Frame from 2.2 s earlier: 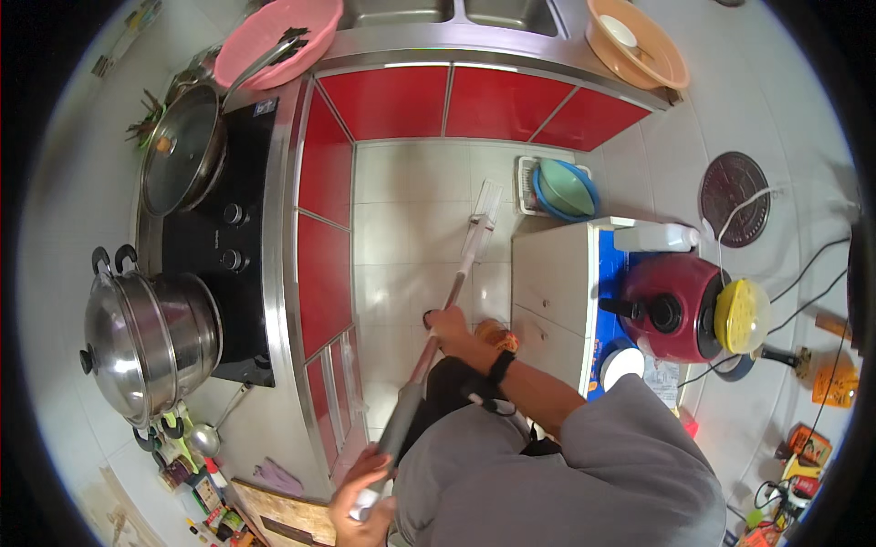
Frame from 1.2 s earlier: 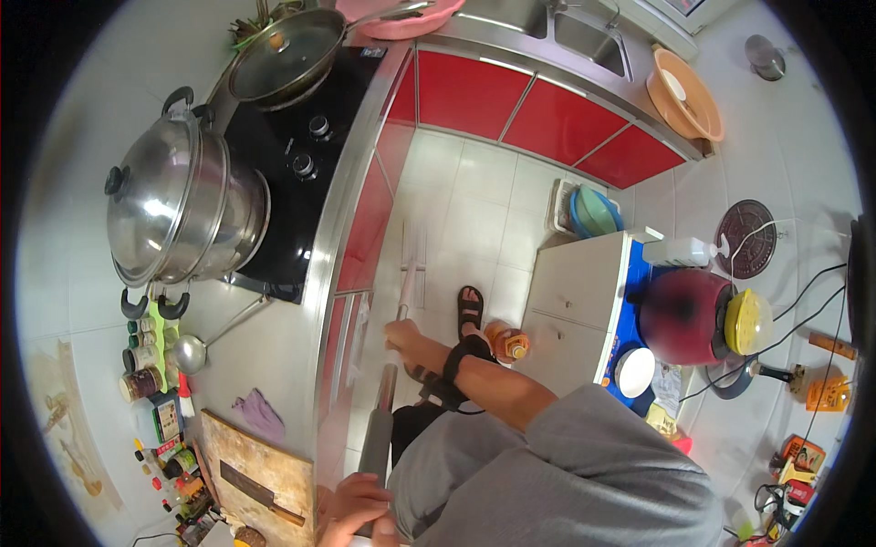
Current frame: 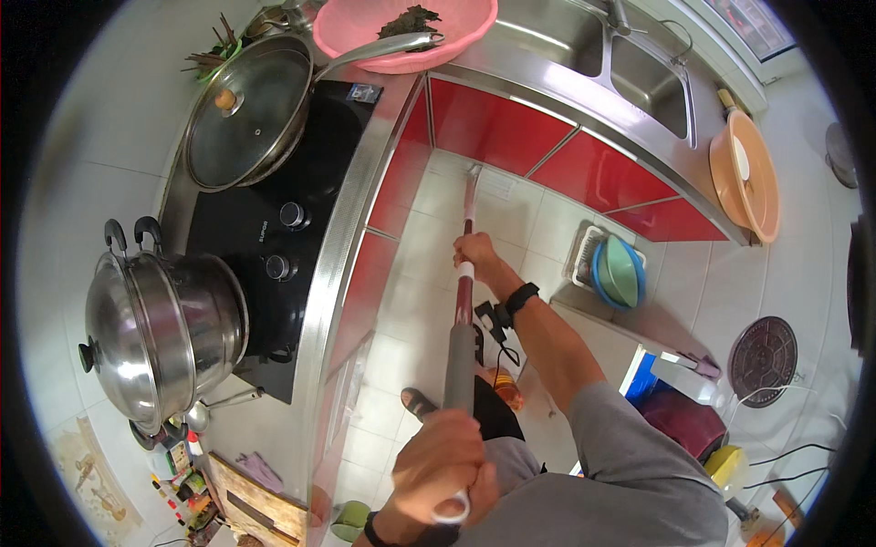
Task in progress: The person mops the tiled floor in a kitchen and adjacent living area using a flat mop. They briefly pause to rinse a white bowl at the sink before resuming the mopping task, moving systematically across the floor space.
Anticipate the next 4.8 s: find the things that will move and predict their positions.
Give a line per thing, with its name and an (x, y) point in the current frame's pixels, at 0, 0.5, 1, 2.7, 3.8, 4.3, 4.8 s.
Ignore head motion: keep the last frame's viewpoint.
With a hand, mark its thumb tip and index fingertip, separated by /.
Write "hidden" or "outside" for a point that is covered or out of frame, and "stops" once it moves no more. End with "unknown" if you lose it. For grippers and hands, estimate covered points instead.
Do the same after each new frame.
flat mop with gray grip: (467, 269) (419, 381) (492, 315) (400, 422) (428, 344) (398, 396) (436, 404)
left hand: (488, 465)/(475, 475) outside outside/(495, 546) outside (389, 494)/(392, 477) (342, 541)/(347, 534) (378, 528)/(382, 519)
right hand: (455, 244)/(458, 245) (402, 347)/(403, 346) (472, 286)/(475, 289) (398, 403)/(403, 400) (432, 311)/(451, 291) (400, 374)/(425, 351) (443, 372)/(463, 352)

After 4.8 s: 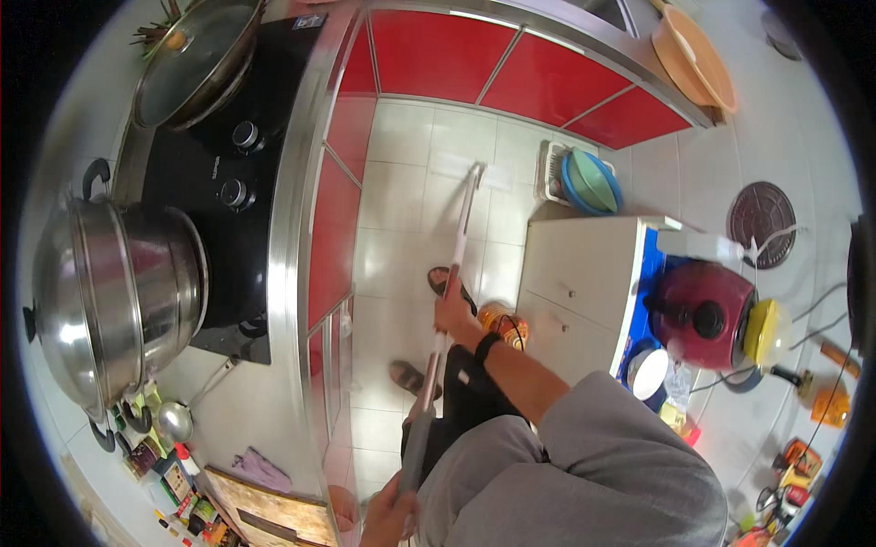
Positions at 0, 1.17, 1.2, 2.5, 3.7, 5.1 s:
flat mop with gray grip: (443, 328) (423, 423) (414, 430) (375, 475) (384, 436) (413, 377)
left hand: (411, 498)/(413, 486) outside/(376, 542) outside outside outside outside/(389, 523)
right hand: (441, 298)/(458, 274) (421, 387)/(430, 373) (412, 396)/(421, 384) (376, 448)/(378, 428) (386, 392)/(388, 385) (412, 327)/(427, 312)

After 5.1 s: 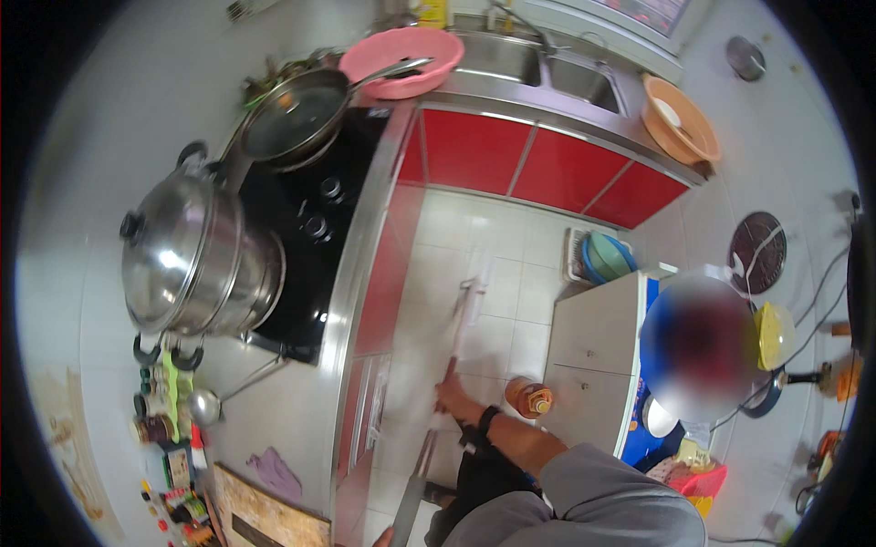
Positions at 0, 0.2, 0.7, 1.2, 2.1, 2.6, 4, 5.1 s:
flat mop with gray grip: (439, 408) (410, 423) (434, 431) (437, 438) (395, 382) (384, 352) (339, 371) (340, 398)
white bowl: (660, 417) (660, 417) (660, 417) (660, 417) (662, 413) (649, 411) (534, 195) (522, 179)
left hand: outside/(393, 529) outside (252, 537)/(237, 527) (232, 466)/(213, 448) (271, 386)/(272, 399) (261, 334)/(259, 349) (258, 392)/(265, 403) (287, 416)/(269, 425)
right hand: (443, 377)/(457, 366) (393, 419)/(410, 411) (397, 402)/(399, 398) (475, 449)/(480, 434) (649, 422)/(639, 420) (629, 430)/(627, 426) (552, 219)/(547, 219) (540, 206)/(536, 207)

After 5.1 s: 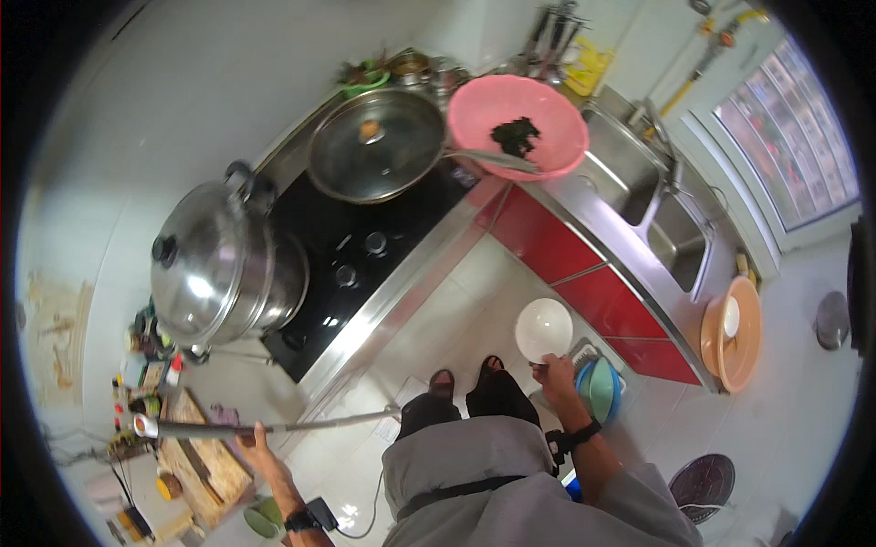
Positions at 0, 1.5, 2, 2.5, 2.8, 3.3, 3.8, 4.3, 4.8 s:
flat mop with gray grip: (301, 427) hidden hidden hidden hidden hidden hidden (319, 422) (319, 422)
white bowl: (543, 330) (649, 203) (655, 171) (659, 159) (658, 159) (662, 155) (661, 156) (661, 161) (661, 196)
metal faucet lever: hidden (696, 183) (679, 191) stops
left hand: (257, 425)/(241, 418) (628, 210)/(624, 205) (640, 179)/(631, 175) (646, 170)/(639, 166) (645, 171)/(639, 167) (652, 168)/(646, 163) (652, 169)/(645, 165) (652, 172)/(646, 168) (649, 212)/(643, 202)
right hand: (545, 357)/(542, 352) (674, 234)/(662, 239) (675, 193)/(662, 198) (666, 197)/(657, 195) (666, 198)/(658, 196) (669, 199)/(661, 196) (671, 197)/(664, 198) (675, 192)/(670, 199) (673, 212)/(670, 216)

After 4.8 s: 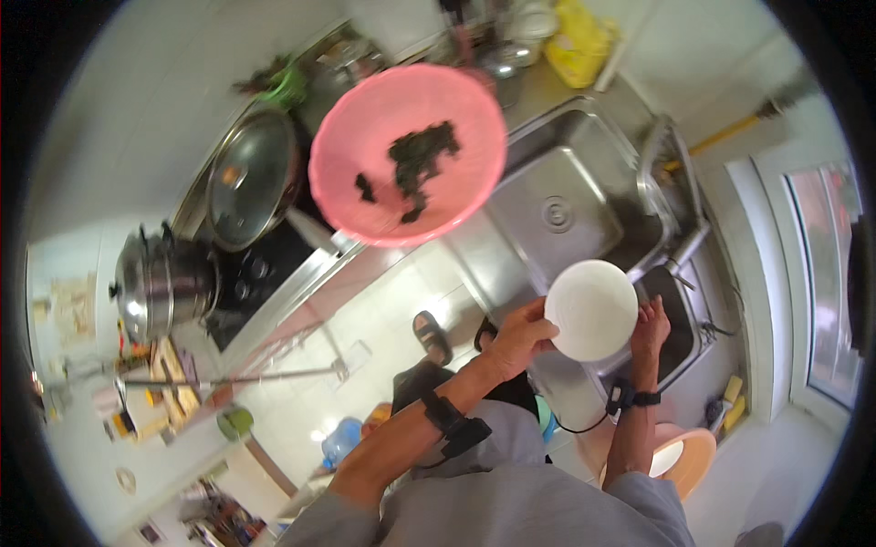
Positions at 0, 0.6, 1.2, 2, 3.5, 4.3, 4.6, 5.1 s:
white bowl: (591, 310) (393, 372) (371, 359) (359, 383) (307, 436) (322, 450) (298, 455) (308, 455)
left hand: (553, 329)/(567, 301) (378, 388)/(381, 371) (364, 379)/(365, 369) (356, 402)/(358, 394) (306, 446)/(314, 439) (325, 460)/(330, 451) (299, 463)/(305, 456) (306, 464)/(314, 458)
right hand: (660, 296)/(653, 300) (558, 317)/(560, 310) (519, 330)/(521, 321) (496, 324)/(497, 315) (325, 343)/(330, 339) (306, 349)/(312, 345) stops

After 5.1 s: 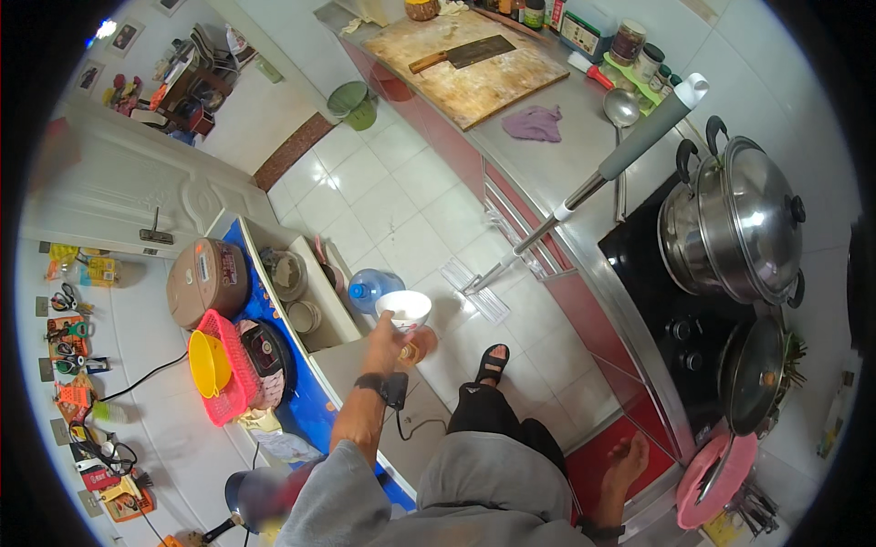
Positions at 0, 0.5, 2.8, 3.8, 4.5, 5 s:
flat mop with gray grip: (550, 223) (550, 223) (550, 223) (550, 223) (540, 222) (433, 163)
white bowl: (404, 310) (541, 371) outside hidden hidden hidden
left hand: (392, 312)/(396, 315) (519, 375)/(525, 365) (570, 461)/(564, 457) (418, 414)/(428, 428) (384, 425)/(402, 436) (307, 284)/(324, 302)
right hand: (639, 438)/(637, 431) (598, 432)/(593, 418) outside (585, 269)/(610, 244) (544, 179)/(548, 191) (388, 109)/(401, 126)

